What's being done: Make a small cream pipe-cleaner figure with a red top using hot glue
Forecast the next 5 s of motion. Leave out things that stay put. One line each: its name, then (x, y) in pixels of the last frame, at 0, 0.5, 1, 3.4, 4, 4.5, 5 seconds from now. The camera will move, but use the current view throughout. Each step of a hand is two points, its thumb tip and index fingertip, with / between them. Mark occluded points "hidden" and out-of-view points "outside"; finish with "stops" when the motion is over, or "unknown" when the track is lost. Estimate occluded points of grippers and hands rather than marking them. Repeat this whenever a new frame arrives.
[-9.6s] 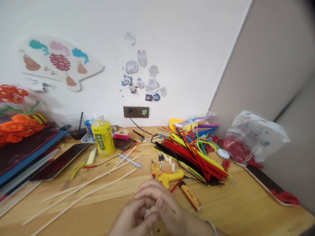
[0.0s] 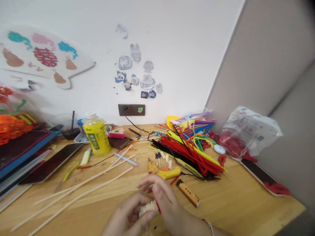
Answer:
cream pipe-cleaner figure with red top: (149, 208) (145, 213) (147, 208) (148, 205) (147, 206) (146, 200) (142, 195)
right hand: (155, 185)/(140, 188) (151, 194)/(135, 195) (156, 187)/(140, 193) (158, 183)/(147, 193) (152, 188)/(143, 197) (154, 188)/(150, 196) (150, 193)/(146, 188)

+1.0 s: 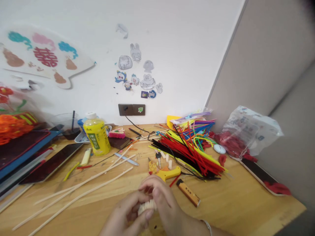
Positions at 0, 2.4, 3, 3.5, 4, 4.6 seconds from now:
cream pipe-cleaner figure with red top: (147, 207) (149, 205) (147, 206) (146, 200) (142, 195) (143, 194)
right hand: (157, 187)/(140, 192) (158, 183)/(147, 193) (153, 188)/(143, 196) (154, 187)/(150, 195) (150, 193)/(146, 188) (152, 191)/(145, 185)

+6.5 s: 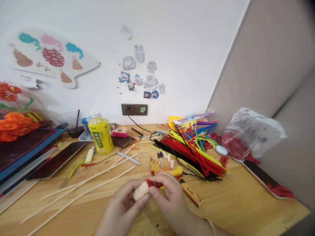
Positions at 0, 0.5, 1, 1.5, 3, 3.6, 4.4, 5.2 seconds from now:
cream pipe-cleaner figure with red top: (142, 189) (141, 184) (144, 188) (145, 188) (142, 188) (142, 186) (139, 181) (132, 177)
left hand: (150, 194)/(149, 186) (145, 189)/(148, 181) (146, 188)/(152, 191) (150, 193)/(149, 183) (147, 190)/(150, 177) (147, 190)/(146, 178) (144, 182)/(145, 175) (136, 178)/(135, 178)
right hand: (151, 188)/(147, 183) (148, 189)/(145, 177) (146, 195)/(143, 182) (148, 189)/(147, 184) (152, 190)/(145, 183) (154, 192)/(146, 188) (153, 195)/(139, 188) (184, 184)/(180, 176)

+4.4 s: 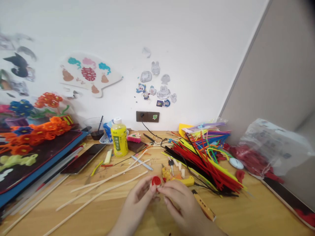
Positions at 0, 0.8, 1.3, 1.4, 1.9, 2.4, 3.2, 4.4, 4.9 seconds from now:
cream pipe-cleaner figure with red top: (155, 184) (147, 180) (147, 179) (147, 178) (148, 176) (149, 176) (152, 180) (154, 181) (155, 181)
smartphone with light-colored edge: (288, 203) (288, 203) (288, 203) (288, 203) (288, 203) (288, 203) (292, 194) (281, 187) (281, 188)
left hand: (160, 186)/(159, 179) (150, 182)/(149, 182) unknown
right hand: (168, 200)/(155, 191) (197, 195)/(192, 186) (184, 186)/(174, 177) (183, 186)/(174, 177) (188, 181)/(176, 172) (277, 185)/(288, 185) (278, 194)/(295, 197) (267, 190)/(283, 193) unknown

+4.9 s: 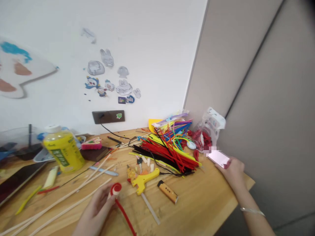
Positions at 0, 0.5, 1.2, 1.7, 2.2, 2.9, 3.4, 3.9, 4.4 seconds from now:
cream pipe-cleaner figure with red top: (115, 191) (110, 187) (112, 192) (114, 196) (117, 201) (121, 210) (116, 197) (110, 189) (109, 189)
yellow hot glue gun: (140, 180) (140, 180) (136, 181) (143, 176) (131, 209) (134, 198) (143, 182) (140, 195) (140, 195)
smartphone with light-colored edge: (218, 160) (218, 161) (213, 165) stops
left hand: (121, 190)/(118, 186) (115, 187)/(113, 179) (119, 194)/(116, 183) (120, 195)/(120, 187) unknown

